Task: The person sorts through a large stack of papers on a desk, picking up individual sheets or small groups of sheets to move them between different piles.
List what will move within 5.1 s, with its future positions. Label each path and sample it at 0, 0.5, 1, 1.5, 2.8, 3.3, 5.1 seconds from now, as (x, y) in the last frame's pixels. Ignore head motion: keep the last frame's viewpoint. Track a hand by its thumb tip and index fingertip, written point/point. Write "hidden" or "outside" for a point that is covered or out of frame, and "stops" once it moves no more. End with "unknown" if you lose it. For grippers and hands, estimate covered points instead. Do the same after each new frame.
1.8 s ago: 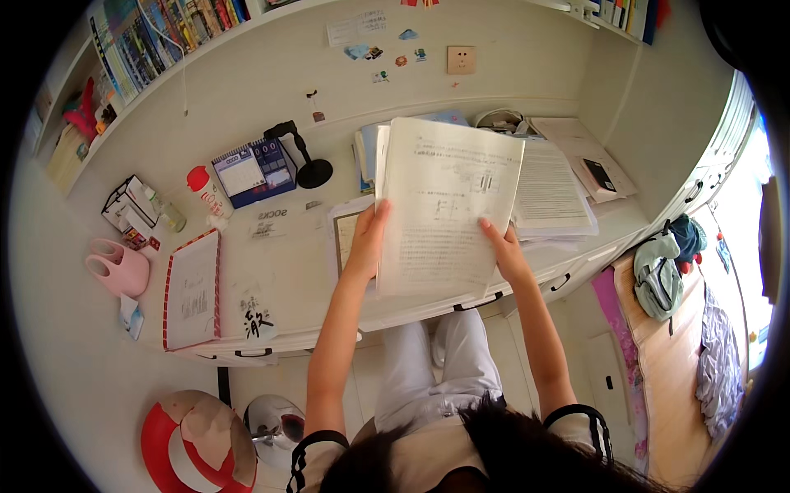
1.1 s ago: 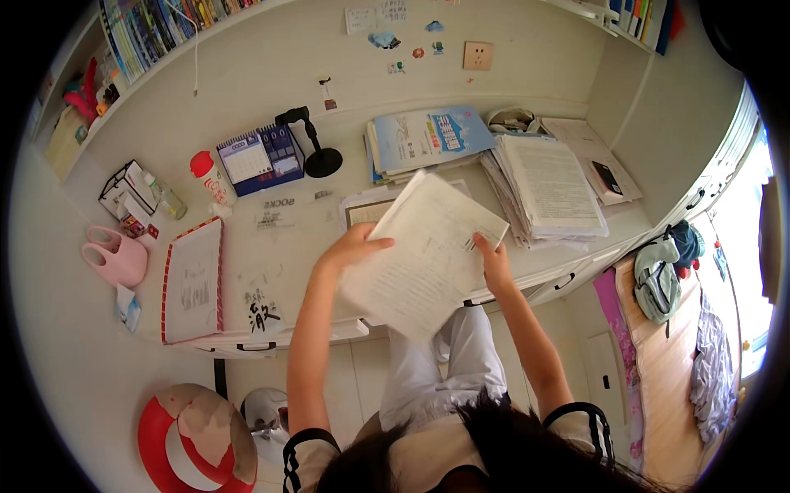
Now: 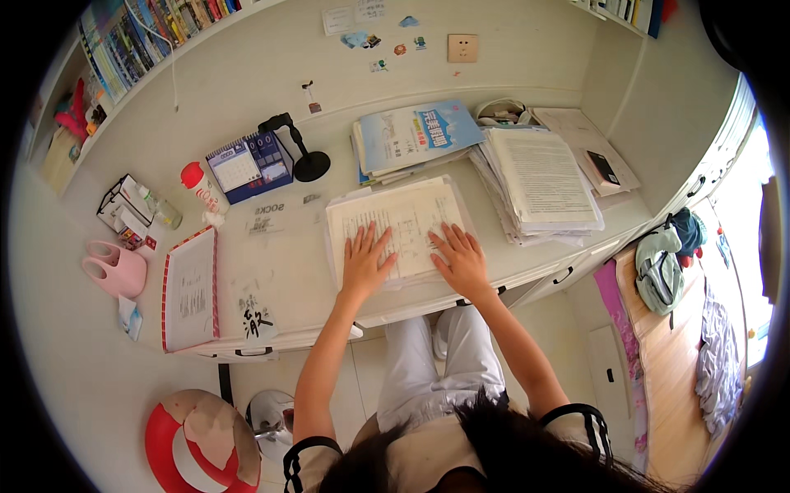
cream papers with dense printed text: (543, 176) (543, 176) (543, 178) (536, 157) (406, 240) stops
stack of white worksheets: hidden hidden hidden (585, 210) (585, 210) (546, 177) (534, 201)
left hand: (394, 253)/(388, 227) (465, 212)/(464, 197) (516, 195)/(499, 177) (474, 188)/(470, 184) (486, 203)/(479, 181) (521, 183)/(514, 178) (431, 153)/(467, 160)
right hand: (437, 253)/(436, 232) (544, 199)/(561, 183) (565, 207)/(587, 203) (559, 211)/(557, 198) (553, 195)/(570, 176) (580, 203)/(590, 203) (577, 240)/(567, 231)

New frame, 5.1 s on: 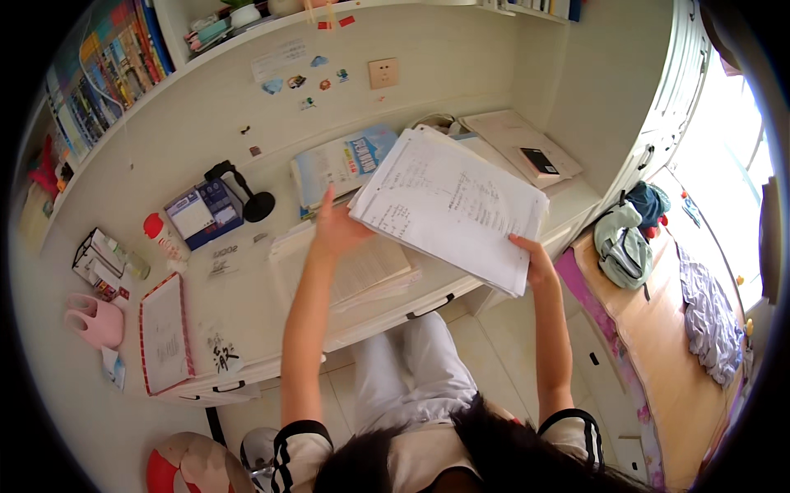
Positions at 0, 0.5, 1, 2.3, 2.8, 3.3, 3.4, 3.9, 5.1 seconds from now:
stack of white worksheets: (451, 207) (315, 214) (328, 275) (336, 255) (342, 254) (335, 255) stops
paper bundle with yellow handwritten top sheet: hidden (458, 189) (458, 189) (458, 189) (458, 189) (459, 190) (459, 190) (463, 187) (374, 228)
left hand: (345, 182)/(383, 181) (271, 229)/(265, 213) (278, 283)/(277, 267) (290, 273)/(282, 264) (295, 275)/(290, 262) (438, 214)/(430, 210) (443, 214)/(433, 207) (440, 206)/(437, 204) (305, 224)/(318, 217)
right hand: (509, 235)/(500, 229) (383, 212)/(385, 197) (392, 251)/(380, 240) (389, 233)/(397, 214) (394, 235)/(397, 221) (498, 205)/(514, 193) (498, 210)/(512, 201) (508, 205)/(513, 202) (440, 229)/(434, 216)

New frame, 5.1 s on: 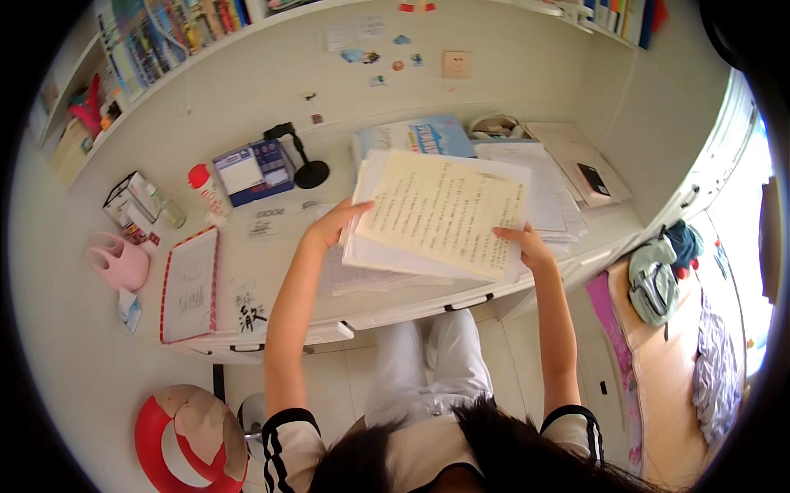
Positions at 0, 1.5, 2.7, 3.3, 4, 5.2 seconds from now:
paper bundle with yellow handwritten top sheet: (441, 214) (384, 234) (381, 234) stops
blank white paper: (533, 179) (533, 179) (533, 179) (531, 194) (484, 161) (383, 233)
left hand: (369, 198)/(381, 193) (345, 234)/(327, 220) (338, 245)/(336, 234) (502, 195)/(497, 185) (470, 194)/(456, 180) (452, 212)/(455, 200)
right hand: (500, 228)/(494, 215) (446, 221)/(457, 205) (450, 224)/(450, 215) (545, 215)/(565, 203) (512, 201)/(511, 192) (524, 195)/(537, 179)

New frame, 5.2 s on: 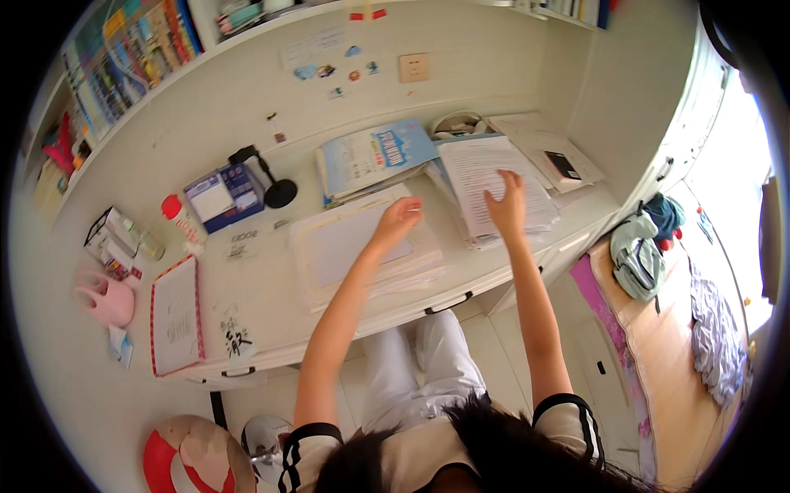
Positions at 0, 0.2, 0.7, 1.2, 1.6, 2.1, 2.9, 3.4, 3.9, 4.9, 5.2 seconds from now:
white printed sheets with red marks: (490, 184) (496, 187) (502, 178) (504, 183) (455, 220) (367, 241) stops
bundle of small handwritten notes: hidden hidden (508, 212) (508, 212) (508, 212) (508, 212) (508, 212) (520, 192) (524, 192) (519, 188) (521, 195)
large white printed sheets: hidden hidden hidden hidden (485, 158) (485, 158) (485, 158) (485, 158) (491, 162) (479, 165) (472, 171)
left hand: (421, 217)/(423, 204) (462, 202)/(455, 199) (471, 198)/(471, 198) (453, 188)/(471, 201) (380, 197)/(393, 199) (308, 247)/(305, 245) (371, 239)/(367, 215) (482, 189)/(482, 182) (482, 184)/(482, 185) (498, 203)/(488, 191) (489, 206)/(483, 200)
right hand: (492, 191)/(504, 174) (547, 209)/(558, 203) (542, 200)/(535, 199) (537, 218)/(532, 211) (517, 217)/(509, 213) (427, 221)/(433, 208) (439, 219)/(443, 192) (540, 215)/(549, 211) (536, 216)/(544, 212) (546, 226)/(539, 226) (535, 219)/(531, 212)

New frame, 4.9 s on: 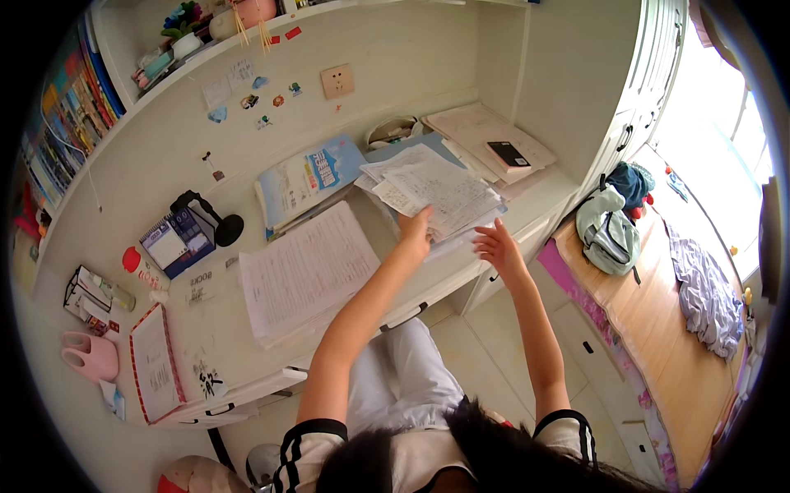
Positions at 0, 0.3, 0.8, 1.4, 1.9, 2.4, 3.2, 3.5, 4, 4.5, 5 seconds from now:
bundle of small handwritten notes: (441, 194) (442, 201) (439, 213) (430, 150) (428, 179) (428, 168) (424, 163) (424, 161) (428, 164) (423, 168) (418, 154)
large white printed sheets: (409, 169) (401, 177) (423, 183) (432, 110) (428, 160) (431, 146) (423, 139) (423, 132) (426, 127) (422, 129) (418, 118)
left hand: (434, 206)/(424, 195) (423, 212)/(419, 205) (396, 199)/(396, 202) (392, 148)/(383, 134) (392, 180)/(382, 163) (393, 176)/(386, 160) (391, 178)/(385, 164) (391, 176)/(385, 164) (395, 176)/(388, 164) (390, 177)/(386, 168) (382, 166)/(377, 158)
right hand: (490, 221)/(484, 222) (477, 216)/(473, 208) (482, 212)/(480, 201) (481, 164)/(482, 151) (473, 186)/(473, 170) (478, 173)/(478, 160) (451, 138)/(446, 123) (451, 140)/(450, 133) (473, 147)/(473, 143) (470, 177)/(490, 149) (466, 164)/(470, 148)

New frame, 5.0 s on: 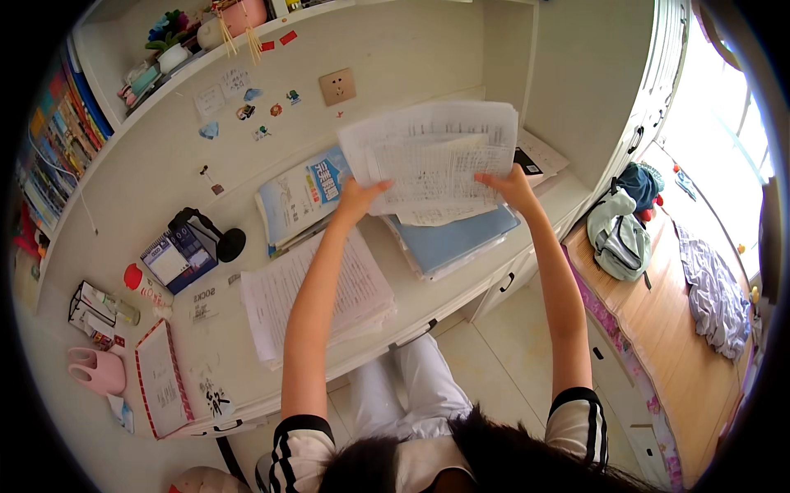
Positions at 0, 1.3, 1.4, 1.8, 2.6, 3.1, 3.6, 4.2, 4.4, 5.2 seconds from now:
bundle of small handwritten notes: (432, 176) (431, 212) (430, 210) (433, 180) (443, 217) (433, 223) (420, 227) (303, 261) (305, 267) (290, 302)
large white printed sheets: (428, 128) (413, 159) (411, 144) (426, 110) (428, 166) (428, 224) stops
left hand: (392, 181)/(386, 170) (412, 219)/(399, 206) (408, 215)/(394, 200) (405, 175)/(396, 158) (417, 204)/(406, 196) (403, 215)/(403, 205) (386, 215)/(388, 210) (283, 259)/(275, 240) (288, 278)/(280, 256) (267, 298)/(248, 282)
right hand: (480, 177)/(483, 160) (457, 248)/(466, 229) (468, 240)/(474, 222) (475, 185)/(473, 172) (471, 194)/(480, 178) (453, 210)/(454, 208) (437, 214)/(434, 211) (323, 251)/(321, 237) (323, 267)/(321, 245) (301, 299)/(312, 264)

